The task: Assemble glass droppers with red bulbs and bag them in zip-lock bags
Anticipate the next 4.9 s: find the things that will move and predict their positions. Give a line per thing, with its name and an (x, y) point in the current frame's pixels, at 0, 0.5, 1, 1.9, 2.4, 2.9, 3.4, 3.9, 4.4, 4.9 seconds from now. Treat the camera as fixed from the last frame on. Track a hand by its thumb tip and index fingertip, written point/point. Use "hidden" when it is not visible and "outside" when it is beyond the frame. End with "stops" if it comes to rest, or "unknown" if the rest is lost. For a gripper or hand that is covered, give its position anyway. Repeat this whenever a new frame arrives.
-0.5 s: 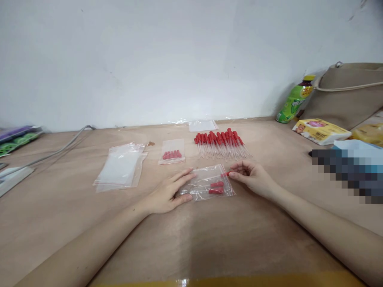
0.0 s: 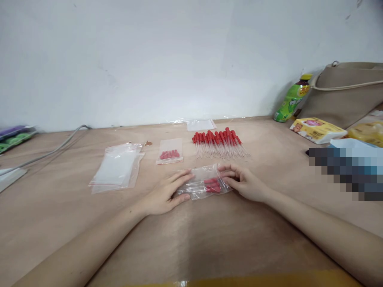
glass dropper with red bulb: hidden hidden (227, 133) (217, 170) (204, 177) (201, 177) stops
glass dropper with red bulb: hidden hidden hidden hidden hidden hidden hidden (237, 134) (229, 164) (216, 172)
right hand: (222, 180)/(218, 171) (229, 134)/(227, 133) (226, 126)/(226, 127) (227, 169)/(229, 165) (214, 173)/(208, 175) (226, 152)/(225, 154) (214, 133)/(214, 134) (239, 124)/(242, 126) (235, 155)/(239, 157) (219, 171)/(219, 169)

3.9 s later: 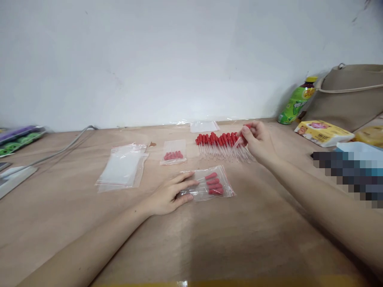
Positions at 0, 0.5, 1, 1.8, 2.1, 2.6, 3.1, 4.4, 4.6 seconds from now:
clear zip-lock bag: (208, 183) (207, 182) (207, 182) (208, 189) (207, 190) (204, 190) (188, 187) (169, 152) (169, 152)
glass dropper with red bulb: (241, 136) (232, 166) (219, 173) (208, 181) hidden hidden hidden hidden hidden
left hand: (191, 197)/(199, 182) (191, 196)/(199, 181) (191, 196)/(200, 180) (188, 187)/(196, 173) (186, 182)/(183, 181) (196, 191)/(191, 180) (197, 192)/(192, 185) (134, 171)/(127, 170) (128, 172)/(129, 175)
right hand: (243, 126)/(246, 128) (239, 157)/(242, 159) (222, 172)/(223, 171) (219, 179)/(218, 170) (224, 188)/(222, 181) (221, 201)/(212, 199) (220, 220)/(205, 203) (222, 203)/(213, 196) (223, 203)/(213, 196)

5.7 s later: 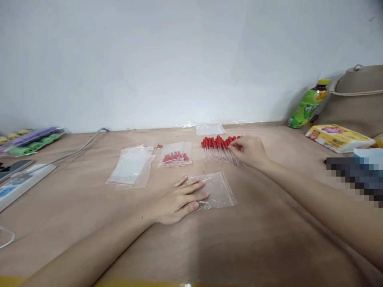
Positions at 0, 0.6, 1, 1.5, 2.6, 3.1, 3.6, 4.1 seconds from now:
clear zip-lock bag: (209, 191) (209, 191) (212, 191) (212, 191) (212, 190) (215, 189) (213, 188) (218, 189)
glass dropper with red bulb: hidden (222, 138) (248, 166) (253, 171) (218, 190) (218, 193) (218, 197) (217, 199)
left hand: (198, 206)/(210, 195) (195, 202)/(205, 191) (197, 200)/(207, 188) (197, 200)/(206, 189) (200, 203)/(208, 187) (199, 203)/(208, 188) (199, 203)/(207, 192) (199, 203)/(208, 193)
right hand: (231, 147)/(230, 149) (217, 133)/(219, 135) (256, 146)/(256, 154) (264, 154)/(263, 160) (231, 191)/(231, 190) (239, 182)/(228, 192) (233, 196)/(240, 194) (240, 159)/(242, 159)

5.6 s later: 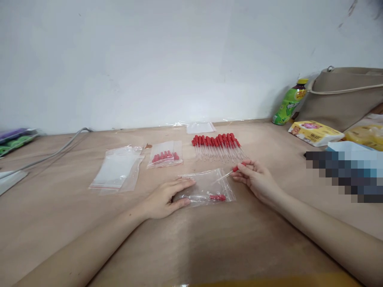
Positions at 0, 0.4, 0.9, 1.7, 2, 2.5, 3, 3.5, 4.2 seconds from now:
glass dropper with red bulb: (227, 175) (212, 188) (206, 193) stops
glass dropper with red bulb: hidden hidden hidden (230, 135) (241, 163) (215, 178) (209, 187) (205, 189) (205, 189)
right hand: (237, 164)/(243, 164) (224, 188)/(224, 187) (228, 157)/(228, 158) (228, 129)/(230, 128) (249, 148)/(253, 150) (226, 182)/(227, 181) (223, 186)/(222, 187) (235, 152)/(235, 152) (223, 131)/(224, 133)

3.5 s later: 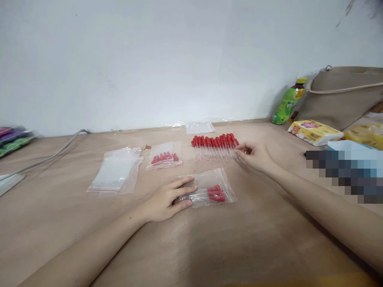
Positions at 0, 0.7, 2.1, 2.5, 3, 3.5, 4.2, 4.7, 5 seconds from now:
glass dropper with red bulb: hidden (228, 136) (209, 184) (202, 181) (206, 186) stops
glass dropper with red bulb: hidden hidden hidden hidden hidden (224, 138) (236, 166) (229, 171) (215, 180)
left hand: (189, 202)/(199, 188) (189, 203)/(199, 188) (191, 202)/(198, 181) (190, 203)/(198, 181) (190, 203)/(198, 184) (190, 203)/(198, 185) (190, 204)/(199, 185) (190, 203)/(197, 179) (190, 202)/(197, 179)
right hand: (236, 152)/(235, 152) (223, 132)/(224, 133) (224, 179)/(221, 179) (223, 182)/(218, 183) (231, 146)/(229, 146) (220, 135)/(222, 137) (244, 155)/(248, 156) (239, 162)/(242, 162) (226, 178)/(228, 175)

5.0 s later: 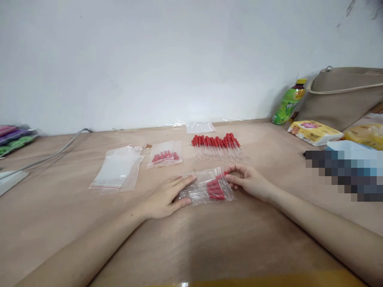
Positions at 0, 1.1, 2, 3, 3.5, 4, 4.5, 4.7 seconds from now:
clear zip-lock bag: (206, 186) (206, 186) (198, 190) (168, 152) stops
clear zip-lock bag: (116, 167) (116, 167) (116, 167) (116, 167) (118, 166) (116, 153) (211, 188) (211, 189)
glass dropper with red bulb: (214, 179) (202, 179) (201, 178) hidden hidden hidden hidden hidden
left hand: (189, 200)/(196, 177) (189, 200)/(198, 179) (191, 181)/(197, 181) (163, 146)/(157, 142) (129, 171)/(123, 170) (122, 160)/(130, 152) (186, 185)/(196, 173) (201, 203)/(207, 184)
right hand: (225, 176)/(227, 173) (223, 168)/(221, 171) (211, 196)/(208, 199) (223, 190)/(214, 178) (222, 190)/(214, 178) (222, 190)/(213, 178) (223, 182)/(215, 173) (221, 189)/(212, 176)

